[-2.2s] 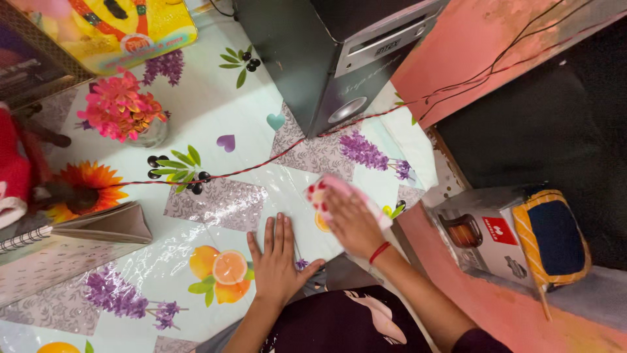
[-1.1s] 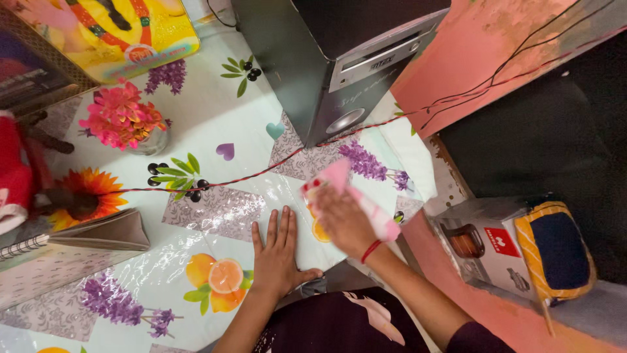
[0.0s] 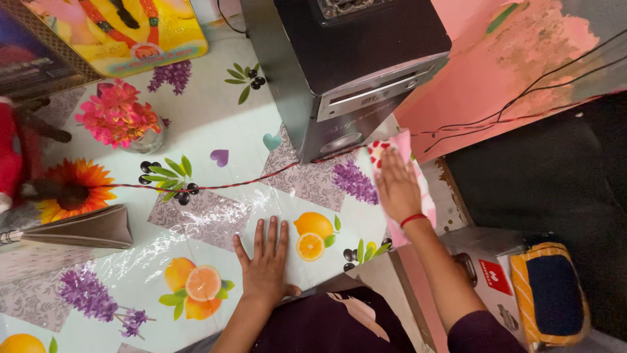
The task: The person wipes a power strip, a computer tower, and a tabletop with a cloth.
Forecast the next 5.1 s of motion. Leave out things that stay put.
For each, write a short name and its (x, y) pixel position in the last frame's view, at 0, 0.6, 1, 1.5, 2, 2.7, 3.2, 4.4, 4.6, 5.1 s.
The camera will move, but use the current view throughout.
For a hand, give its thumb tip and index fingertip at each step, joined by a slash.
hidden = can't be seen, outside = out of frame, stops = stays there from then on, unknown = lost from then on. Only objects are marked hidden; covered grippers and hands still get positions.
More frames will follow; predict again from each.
pink patterned cloth: (397, 172) (397, 170) (340, 201) (397, 139) (376, 168) (442, 247) (277, 306) (326, 299) (374, 284) (409, 297)
spiral-bound desk calendar: (59, 245) (59, 245) (59, 245) (59, 245) (59, 245) (59, 245) (59, 245) (297, 217) (348, 207) (356, 201)
red and black twisted wire: (266, 176) (268, 167) (277, 163) (284, 165) (278, 159) (193, 184) stops
left hand: (296, 298)/(280, 223) (278, 185)/(273, 165) (285, 164)/(284, 159) (288, 167)/(287, 164) (285, 165)/(282, 161) (134, 174)/(107, 180) outside (106, 275)/(114, 214) (226, 222)/(227, 190) (278, 183)/(278, 165)
right hand: (371, 176)/(379, 152) (378, 174)/(384, 150) (310, 218)/(305, 197) (359, 132)/(361, 128) (369, 134)/(371, 130) (464, 230)/(458, 230) (260, 244)/(237, 262) (323, 289)/(327, 237) (376, 259)/(387, 225) (413, 272)/(419, 238)

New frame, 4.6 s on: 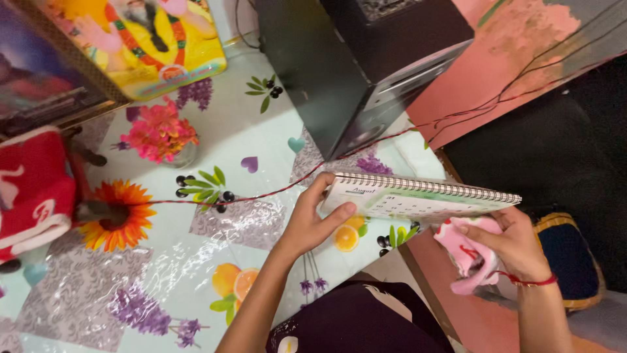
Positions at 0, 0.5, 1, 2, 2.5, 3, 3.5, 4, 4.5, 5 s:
pink patterned cloth: (467, 251) (495, 263) (438, 305) (370, 250) (331, 231) (335, 295) (369, 318) (323, 254) (341, 250) (272, 282)
spiral-bound desk calendar: (416, 199) (430, 188) (441, 198) (390, 225) stops
left hand: (352, 207)/(343, 185) (376, 176)/(370, 164) (377, 183)/(376, 174) (326, 301)/(325, 256) (305, 293)/(301, 259) (328, 307)/(317, 272) (340, 334)/(339, 324) (318, 323)/(305, 308) (303, 309)/(285, 283) (298, 332)/(264, 311)
right hand: (464, 230)/(466, 201) (493, 240)/(489, 213) (508, 285)/(437, 252) (366, 245)/(373, 214) (318, 253)/(322, 219) (344, 285)/(333, 279) (419, 278)/(402, 259) (327, 298)/(312, 267) (333, 278)/(331, 244) (264, 302)/(248, 264)

